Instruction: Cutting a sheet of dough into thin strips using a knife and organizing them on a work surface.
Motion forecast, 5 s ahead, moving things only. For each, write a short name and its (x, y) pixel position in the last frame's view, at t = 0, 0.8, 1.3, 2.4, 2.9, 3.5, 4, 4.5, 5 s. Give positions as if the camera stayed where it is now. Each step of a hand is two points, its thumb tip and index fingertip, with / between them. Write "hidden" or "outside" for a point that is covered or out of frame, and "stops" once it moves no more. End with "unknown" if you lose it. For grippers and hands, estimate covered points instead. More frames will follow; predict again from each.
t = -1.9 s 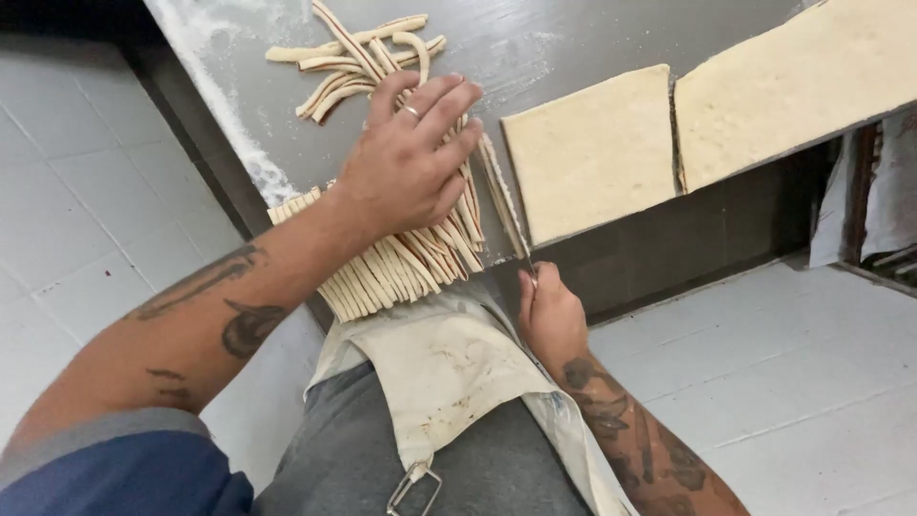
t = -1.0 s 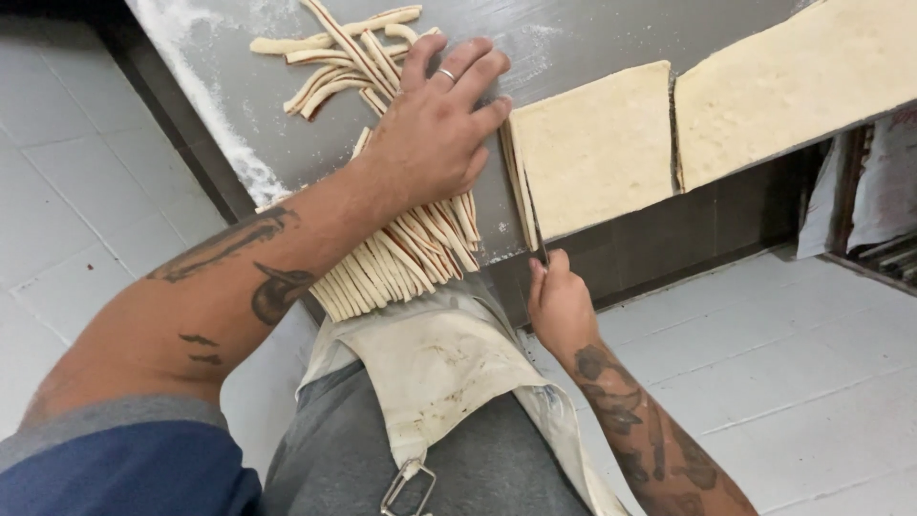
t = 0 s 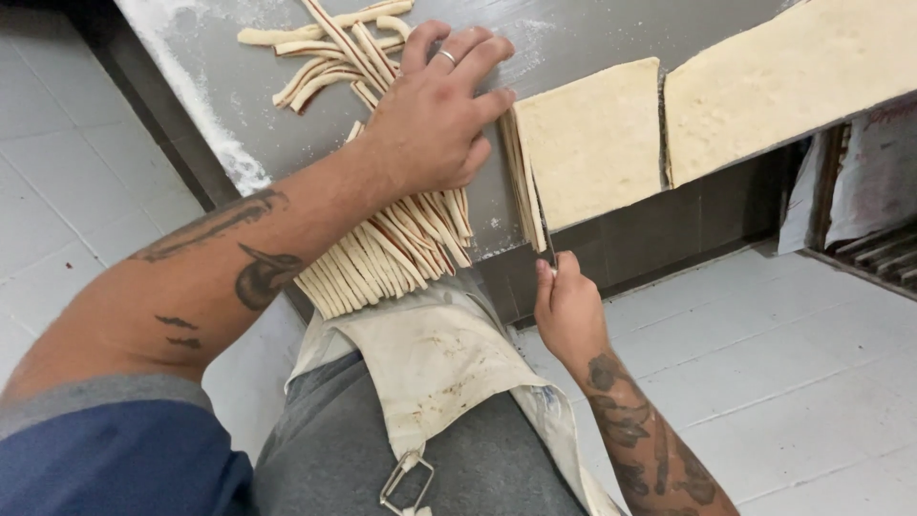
white-handled knife: (537, 201) (548, 207) (546, 196) (419, 165) (435, 169) (463, 144) (622, 180) (536, 192) (533, 192)
bunch of thin dough strips: (523, 179) (523, 179) (523, 179) (384, 167) (390, 164) (389, 154) (362, 112) stops
left hand: (485, 141)/(505, 96) (484, 152)/(518, 96) (485, 139)/(516, 86) (371, 193)/(365, 137) (358, 138)/(338, 85) (354, 132)/(337, 104) (305, 121)/(258, 66) (493, 122)/(524, 80) (498, 116)/(525, 86)
right hand: (543, 267)/(549, 279) (550, 270)/(554, 279) (548, 259)/(555, 277) (452, 240)/(471, 222) (467, 242)/(475, 237) (472, 243)/(473, 238) (590, 258)/(575, 256) (544, 266)/(554, 279) (541, 269)/(549, 274)

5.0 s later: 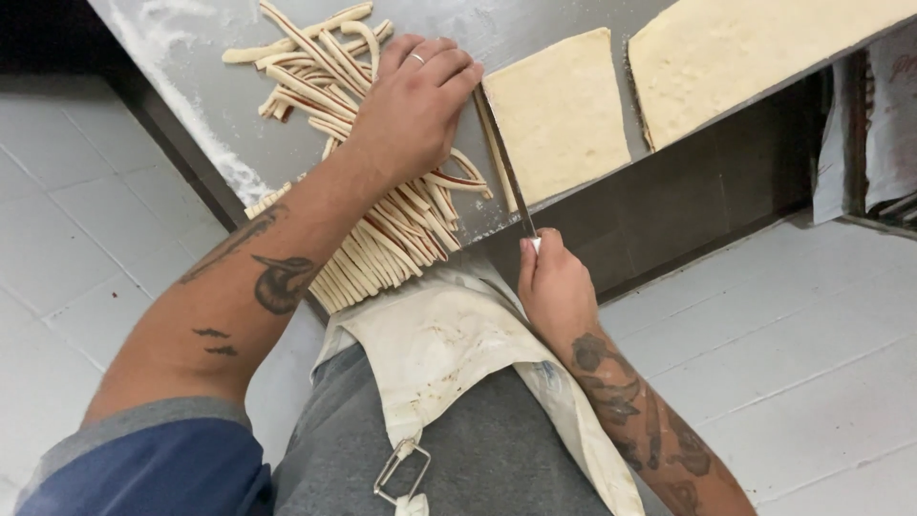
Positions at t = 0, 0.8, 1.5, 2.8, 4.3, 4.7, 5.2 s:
white-handled knife: (510, 172) (494, 181) (518, 169) (521, 171) (520, 170) (519, 169) (444, 175)
bunch of thin dough strips: hidden (482, 157) (501, 149) (501, 149) (501, 149) (501, 149) (406, 151)
left hand: (460, 100)/(482, 69) (433, 128)/(457, 81) (458, 95)/(483, 64) (453, 99)/(478, 68) (442, 103)/(466, 75) (446, 107)/(473, 69) (319, 116)/(349, 74)
right hand: (526, 246)/(536, 251) (507, 243)/(518, 240) (532, 237)/(545, 252) (533, 235)/(546, 248) (540, 229)/(558, 249) (535, 228)/(543, 232) (477, 240)/(490, 228)

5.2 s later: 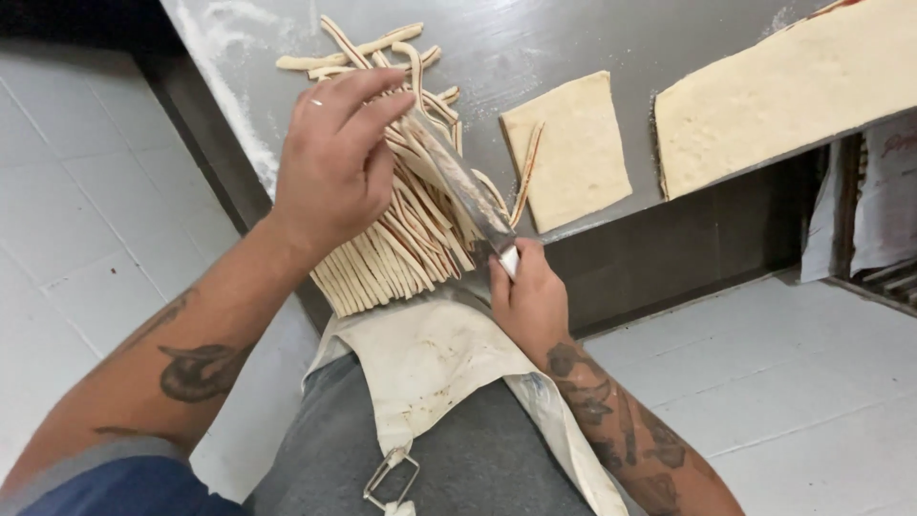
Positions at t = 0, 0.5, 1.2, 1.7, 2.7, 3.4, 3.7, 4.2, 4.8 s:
white-handled knife: (470, 196) (439, 173) (433, 168) (427, 140) (678, 205) (758, 258) (821, 201) (909, 158) (856, 171)
small square dough sheet: (569, 152) (569, 152) (569, 152) (569, 152) (569, 152) (569, 152) (569, 152) (572, 161) (602, 149)
bunch of thin dough strips: (444, 172) (415, 159) (405, 146) (403, 142) (393, 125) stops
single thin dough strip: (529, 172) (529, 172) (529, 172) (529, 172) (528, 184) (515, 186) (478, 123) (457, 78) (457, 78)
left hand: (373, 131)/(409, 97) (401, 166)/(404, 140) (390, 170)/(391, 134) (390, 181)/(393, 131) (550, 162)/(525, 141) (533, 148)/(530, 124) (473, 67)/(442, 47) (577, 141)/(549, 114) (609, 97)/(584, 96)
right hand: (495, 262)/(508, 252) (460, 236)/(464, 259) (448, 230)/(452, 228) (450, 223)/(459, 211) (638, 294)/(616, 284) (712, 331)/(679, 342) (782, 289)/(747, 291) (893, 251)/(850, 256) (853, 259)/(819, 260)

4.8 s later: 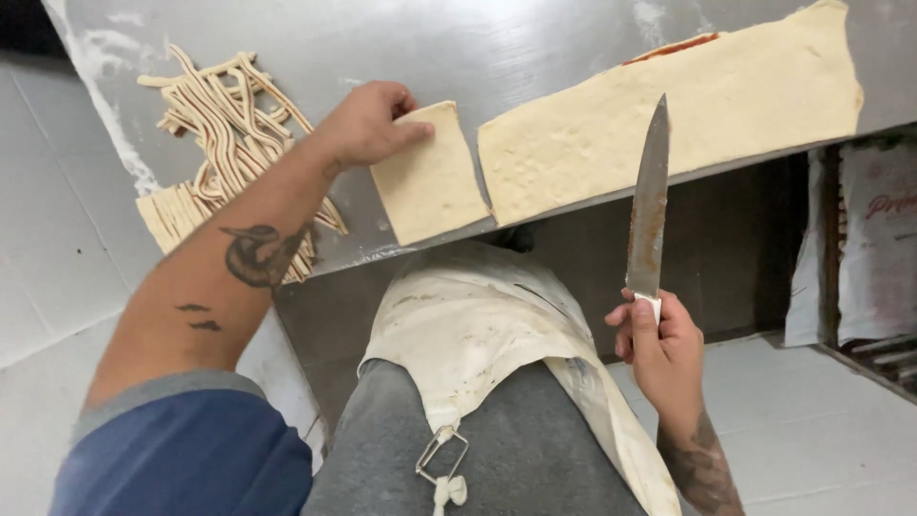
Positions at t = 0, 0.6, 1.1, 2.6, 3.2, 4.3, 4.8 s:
white-handled knife: (649, 212) (578, 227) (467, 211) (422, 204) (415, 212) (432, 207) (404, 223)
bunch of thin dough strips: hidden hidden hidden (391, 192) (391, 192) (391, 192) (360, 198)
left hand: (431, 129)/(414, 127) (434, 157)/(428, 123) (408, 203)/(400, 168) (365, 149)/(381, 113) (342, 163)/(359, 116) (366, 154)/(382, 118) (326, 163)/(342, 128)
right hand: (643, 299)/(624, 299) (559, 318)/(541, 309) (476, 292)/(489, 279) (423, 269)/(436, 275) (417, 278)/(430, 279) (433, 272)/(445, 278) (407, 277)/(415, 294)

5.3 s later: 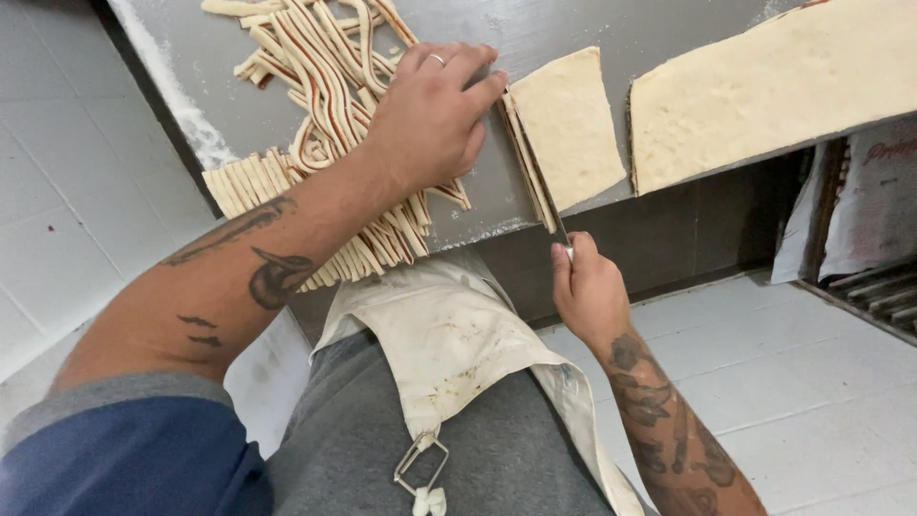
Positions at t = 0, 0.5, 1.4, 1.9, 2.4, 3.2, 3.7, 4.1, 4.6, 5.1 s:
white-handled knife: (542, 179) (532, 179) (549, 181) (541, 178) (511, 184) (444, 127) (443, 124) (444, 107) (443, 117) (488, 81)
bunch of thin dough strips: (529, 165) (529, 165) (529, 165) (529, 165) (491, 163) (400, 101) (403, 113) (410, 108) (408, 111) (411, 98)
left hand: (480, 121)/(501, 75) (485, 112)/(498, 78) (477, 118)/(503, 70) (474, 105)/(497, 69) (428, 126)/(455, 88) (378, 43)/(355, 10) (363, 44)/(345, 15) (350, 50)/(343, 4) (347, 62)/(330, 36) (361, 69)/(344, 55)
right hand: (557, 250)/(567, 246) (545, 244)/(557, 246) (562, 241)/(569, 249) (553, 237)/(568, 253) (538, 249)/(547, 242) (479, 209)/(479, 204) (479, 213)/(484, 211) (488, 216)/(496, 200) (484, 212)/(496, 196) (501, 178)/(508, 182)

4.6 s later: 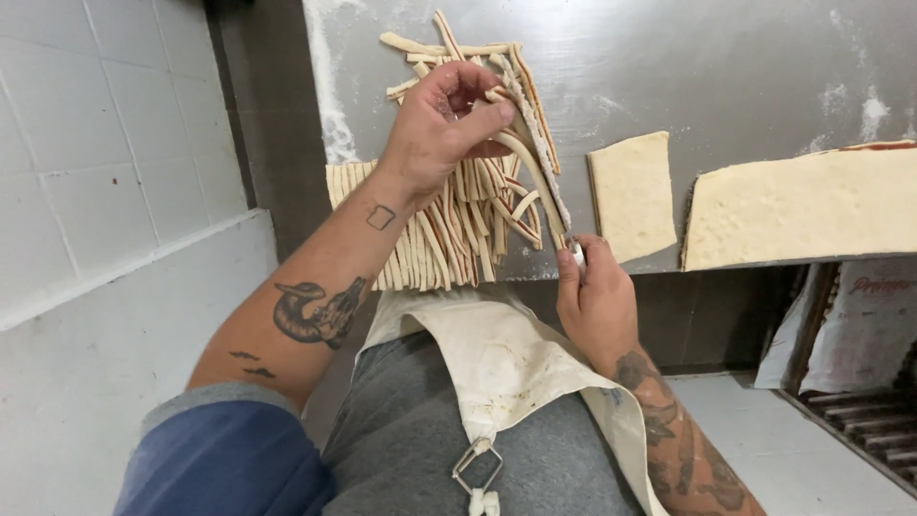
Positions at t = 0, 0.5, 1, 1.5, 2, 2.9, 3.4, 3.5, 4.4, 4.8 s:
white-handled knife: (546, 169) (591, 149) (746, 230) (772, 338) (747, 312) (629, 229) (626, 236) (626, 237) (606, 233) (630, 235)
small square dough sheet: (633, 198) (633, 198) (633, 198) (657, 227) (667, 240) (679, 210) stops
bunch of thin dough strips: (530, 158) (545, 149) (502, 127) (463, 107) stops
left hand: (511, 110)/(498, 87) (517, 118)/(508, 104) (568, 142)/(549, 101) (663, 191)/(661, 170) (665, 199)/(657, 182) (594, 131)/(654, 111) (623, 154)/(646, 141) (624, 154)/(647, 142) (606, 163)/(644, 147) (614, 167)/(665, 142)
right hand: (565, 255)/(572, 244) (584, 230)/(584, 235) (699, 303)/(681, 304) (719, 396)/(695, 388) (711, 376)/(683, 373) (628, 303)/(629, 303) (622, 305)/(623, 309) (622, 305)/(623, 309) (599, 293)/(603, 293) (621, 304)/(619, 311)

